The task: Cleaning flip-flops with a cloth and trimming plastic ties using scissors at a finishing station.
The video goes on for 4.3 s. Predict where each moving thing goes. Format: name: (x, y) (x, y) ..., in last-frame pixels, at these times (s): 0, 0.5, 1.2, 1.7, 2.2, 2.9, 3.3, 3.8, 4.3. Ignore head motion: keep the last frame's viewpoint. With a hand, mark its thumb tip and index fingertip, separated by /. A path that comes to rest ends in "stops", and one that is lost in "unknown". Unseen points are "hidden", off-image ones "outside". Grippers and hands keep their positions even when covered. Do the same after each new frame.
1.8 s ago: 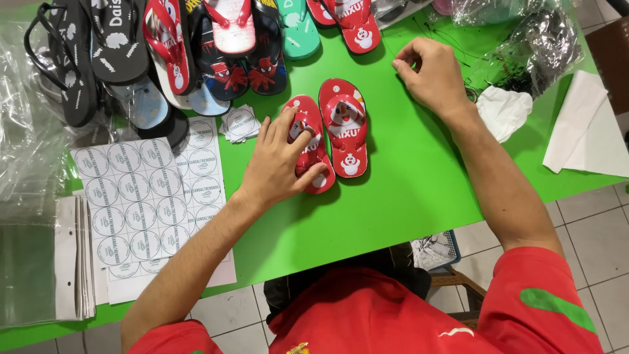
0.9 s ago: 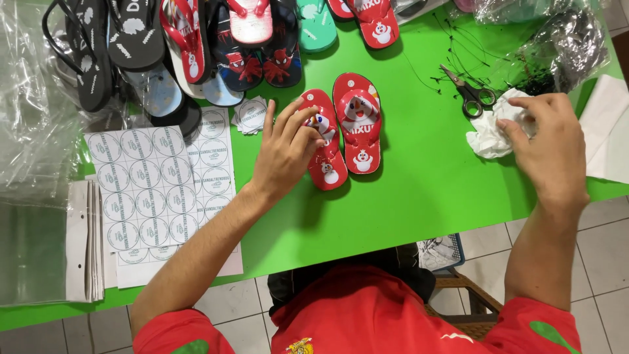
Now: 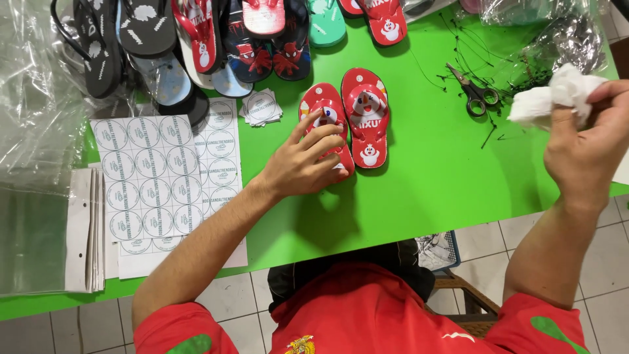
crumpled white cloth: (555, 98) (564, 61) (511, 24) (381, 103) (312, 117) (318, 135) (333, 124) (343, 112) (327, 142)
left hand: (352, 170)/(331, 162) (352, 168)/(333, 163) (353, 160)/(340, 128) (356, 190)/(331, 104) (349, 190)/(329, 103) (346, 189)/(331, 104) stops
right hand: (560, 90)/(589, 98) (558, 26)/(573, 46) (512, 7)/(496, 35) (356, 117)/(365, 96) (329, 139)/(328, 135) (330, 159)/(331, 153) (340, 146)/(331, 137) (340, 143)/(332, 142) (332, 165)/(329, 168)

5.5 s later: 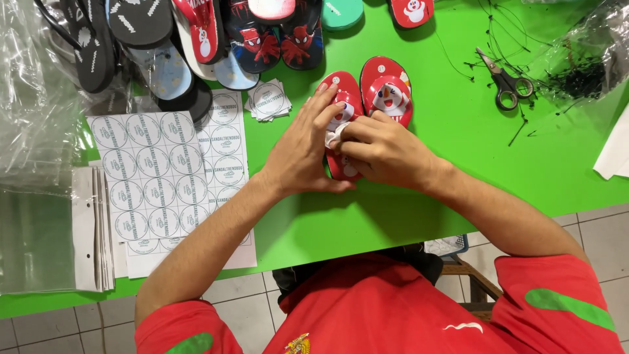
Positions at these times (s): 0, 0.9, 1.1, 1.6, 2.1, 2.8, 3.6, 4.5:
red Mixue flip-flop: (343, 125) (349, 127) (347, 126) (344, 126) (349, 126) (351, 128) (331, 112) (331, 112)
red Mixue flip-flop: (387, 105) (387, 105) (387, 105) (387, 105) (387, 105) (387, 105) (387, 105) (384, 136)
crumpled white cloth: (335, 137) (388, 110) (375, 96) (352, 119) (369, 85) (375, 72) (411, 81) (411, 113)
left hand: (353, 189)/(344, 104) (351, 190)/(349, 108) (358, 183)/(346, 104) (343, 178)/(342, 106) (340, 176)/(344, 109) (337, 179)/(355, 116) (368, 193)/(389, 152) (370, 187)/(385, 167)
right hand: (344, 149)/(342, 152) (404, 109)/(393, 105) (387, 100)/(377, 93) (371, 125)/(374, 110) (377, 86)/(372, 76) (392, 69)/(376, 61) (408, 73)/(406, 61) (407, 109)/(403, 104)

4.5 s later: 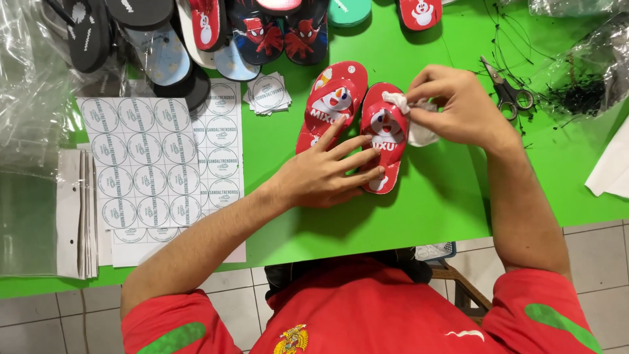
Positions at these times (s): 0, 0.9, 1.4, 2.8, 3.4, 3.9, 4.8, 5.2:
crumpled white cloth: (413, 116) (374, 140) (369, 184) (362, 181) (389, 168) (415, 141) (414, 147) (393, 93)
left hand: (365, 189)/(383, 169) (364, 182)/(362, 183) (359, 179)/(349, 185) (355, 185)/(371, 142) (359, 188)/(376, 150) (368, 191)/(367, 152) stops
right hand: (409, 112)/(405, 107) (384, 132)/(380, 138) (380, 183)/(387, 183) (378, 177)/(372, 178) (403, 159)/(392, 168) (407, 119)/(393, 118) (405, 131)/(393, 130) (399, 89)/(393, 79)

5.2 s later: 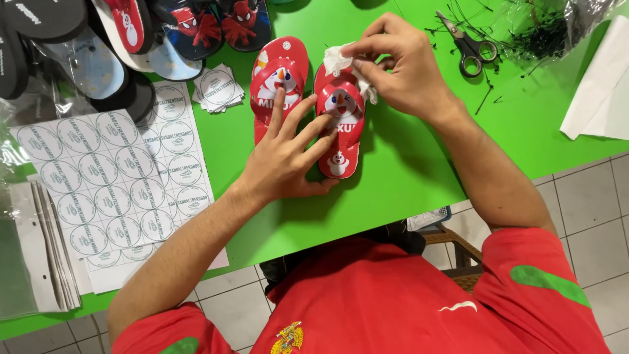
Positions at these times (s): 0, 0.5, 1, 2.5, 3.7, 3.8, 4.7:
red Mixue flip-flop: (278, 94) (278, 94) (278, 94) (300, 102) (302, 104) (301, 105) (296, 98)
red Mixue flip-flop: (340, 119) (341, 119) (344, 116) (372, 57) stops
crumpled white cloth: (346, 66) (322, 78) (379, 35) (379, 49) stops
black-handled scissors: (468, 46) (468, 46) (468, 46) (451, 56) (481, 3) (464, 14) (369, 70)
left hand: (339, 172)/(332, 136) (338, 173)/(332, 135) (344, 179)/(337, 137) (307, 143)/(267, 88) (307, 149)/(272, 95) (307, 150)/(272, 93) (303, 145)/(265, 91)
right hand: (351, 61)/(343, 50) (338, 76)/(324, 73) (384, 40)/(380, 25) (438, 75)/(461, 44) outside (442, 5)/outside (383, 75)/(365, 58)

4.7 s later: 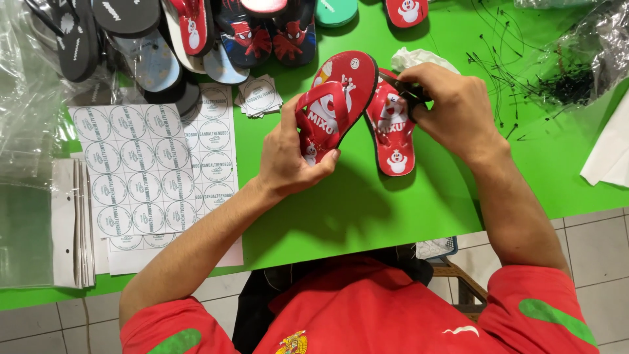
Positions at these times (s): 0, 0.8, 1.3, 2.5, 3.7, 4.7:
red Mixue flip-flop: (335, 108) (328, 96) (315, 95) (295, 80) (290, 81) (297, 86)
black-handled scissors: (409, 89) (446, 54) (409, 105) (360, 148) stops
left hand: (333, 153)/(305, 99) (334, 142)/(306, 91) (326, 135)/(304, 81) (320, 123)/(312, 103) (322, 121)/(321, 119) (329, 124)/(329, 120)
right hand: (416, 99)/(402, 81) (424, 70)/(440, 32) (375, 120)/(393, 82) (341, 173)/(342, 143) stops

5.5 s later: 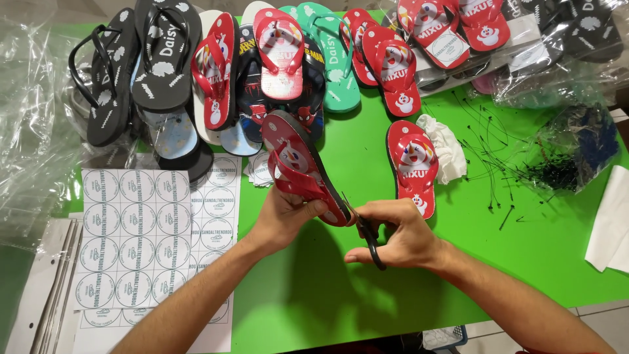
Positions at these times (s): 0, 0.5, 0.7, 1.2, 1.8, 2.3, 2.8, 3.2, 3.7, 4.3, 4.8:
left hand: (330, 204)/(330, 201) (334, 207)/(335, 203) (329, 206)/(330, 203) (335, 208)/(336, 204) (332, 208)/(334, 204) (333, 207)/(335, 204) (335, 209)/(336, 204) (330, 208)/(333, 205) (335, 210)/(336, 206) stops
right hand: (344, 256)/(347, 224) (345, 248)/(348, 225) (345, 253)/(348, 223) (348, 248)/(350, 226) (348, 254)/(349, 225) (347, 256)/(350, 226) (349, 249)/(349, 226) (347, 256)/(351, 224) (348, 248)/(350, 225) (346, 262)/(355, 226) (351, 250)/(360, 217)

